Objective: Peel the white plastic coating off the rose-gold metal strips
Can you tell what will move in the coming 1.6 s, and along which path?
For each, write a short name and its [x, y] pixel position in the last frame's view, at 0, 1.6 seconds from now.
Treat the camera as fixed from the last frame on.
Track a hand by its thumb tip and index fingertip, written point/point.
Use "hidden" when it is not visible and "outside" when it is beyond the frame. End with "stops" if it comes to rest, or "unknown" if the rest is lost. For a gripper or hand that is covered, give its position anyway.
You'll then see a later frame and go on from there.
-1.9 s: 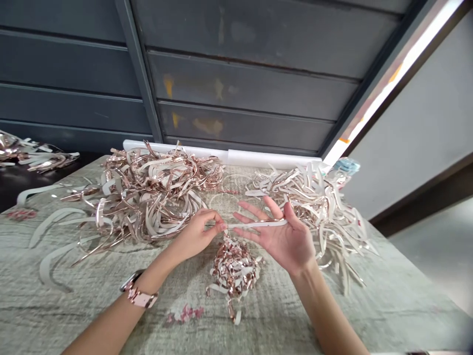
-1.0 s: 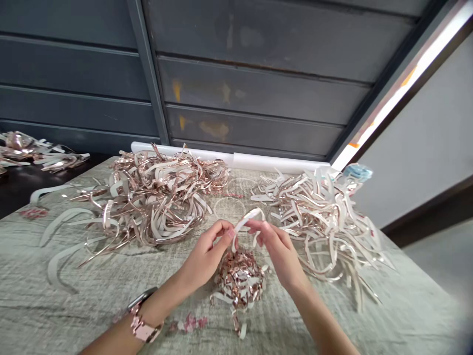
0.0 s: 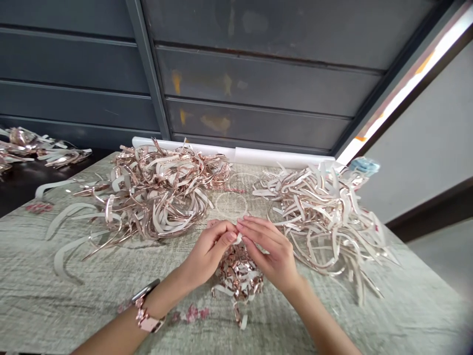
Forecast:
small heap of peeled coating scraps: [239, 274] [253, 278]
left hand: [236, 230]/[232, 247] [263, 293]/[267, 264]
right hand: [245, 241]/[236, 226] [341, 159]/[339, 157]

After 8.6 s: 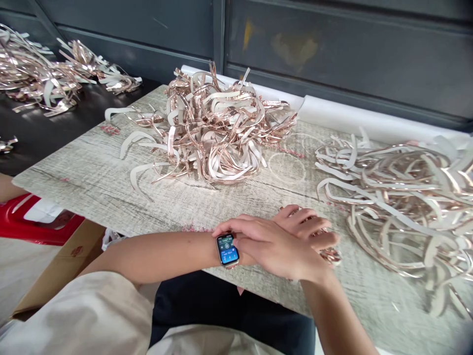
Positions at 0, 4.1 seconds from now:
left hand: [333, 256]/[326, 239] [331, 273]/[331, 240]
right hand: [240, 233]/[205, 238] [222, 224]/[214, 225]

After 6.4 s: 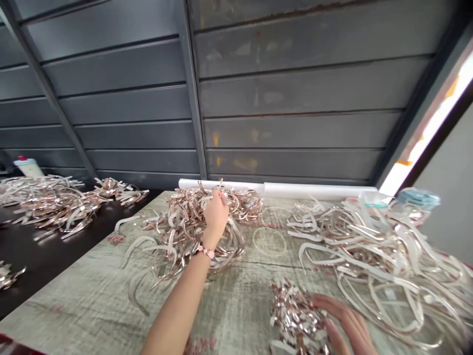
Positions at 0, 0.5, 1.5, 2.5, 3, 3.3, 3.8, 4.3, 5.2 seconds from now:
white-coated rose-gold strip: [221, 191] [241, 180] [306, 223] [337, 254] [316, 240] [300, 228] [308, 242] [310, 245] [311, 237]
left hand: [226, 202]/[224, 200] [241, 184]/[241, 189] [284, 220]/[299, 217] [281, 221]/[293, 234] [285, 219]/[269, 261] [264, 205]/[261, 215] [294, 234]/[286, 248] [291, 229]/[280, 242] [292, 229]/[301, 227]

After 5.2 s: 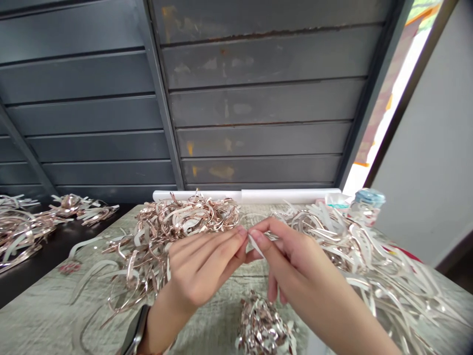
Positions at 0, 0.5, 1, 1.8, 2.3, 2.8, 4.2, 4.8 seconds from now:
white-coated rose-gold strip: [256, 248] [258, 244] [256, 243] [248, 242] [244, 250] [276, 284] [261, 230] [250, 234]
left hand: [241, 240]/[245, 238] [230, 230]/[235, 227] [237, 235]/[240, 229] [222, 223]/[212, 226] [246, 254]/[240, 256] [229, 223]/[226, 255] [228, 241]/[235, 278] [209, 231]/[225, 265]
right hand: [253, 232]/[249, 250] [254, 229]/[250, 247] [255, 231]/[248, 248] [252, 233]/[247, 252] [247, 248]/[247, 272] [246, 237]/[238, 230] [232, 242]/[211, 207] [250, 208]/[218, 197]

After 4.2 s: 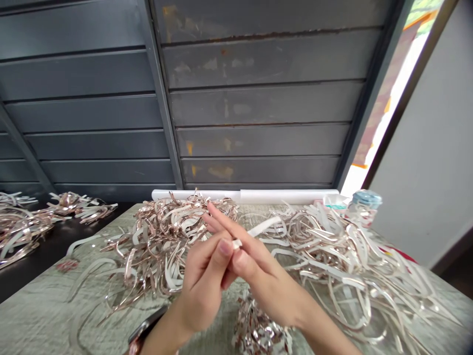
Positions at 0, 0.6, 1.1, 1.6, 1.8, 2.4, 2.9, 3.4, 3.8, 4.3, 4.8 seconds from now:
white-coated rose-gold strip: [259, 229] [248, 233] [243, 230] [247, 253] [255, 253] [283, 210] [294, 237] [288, 244] [280, 235] [274, 236] [310, 229]
left hand: [225, 239]/[232, 276] [207, 230]/[222, 263] [169, 248]/[189, 290] [186, 212]/[185, 251] [166, 205]/[165, 236] [167, 217]/[170, 247] [255, 239]/[253, 242] [261, 245]/[256, 244] [261, 245]/[258, 261] [252, 236]/[244, 250] [244, 232]/[237, 243]
right hand: [230, 240]/[209, 205] [248, 207]/[216, 196] [255, 204]/[234, 187] [262, 206]/[230, 191] [272, 204]/[234, 185] [315, 184]/[283, 162] [333, 185]/[261, 173] [314, 192]/[240, 195] [271, 204]/[234, 191] [290, 191]/[252, 179] [335, 177]/[285, 163]

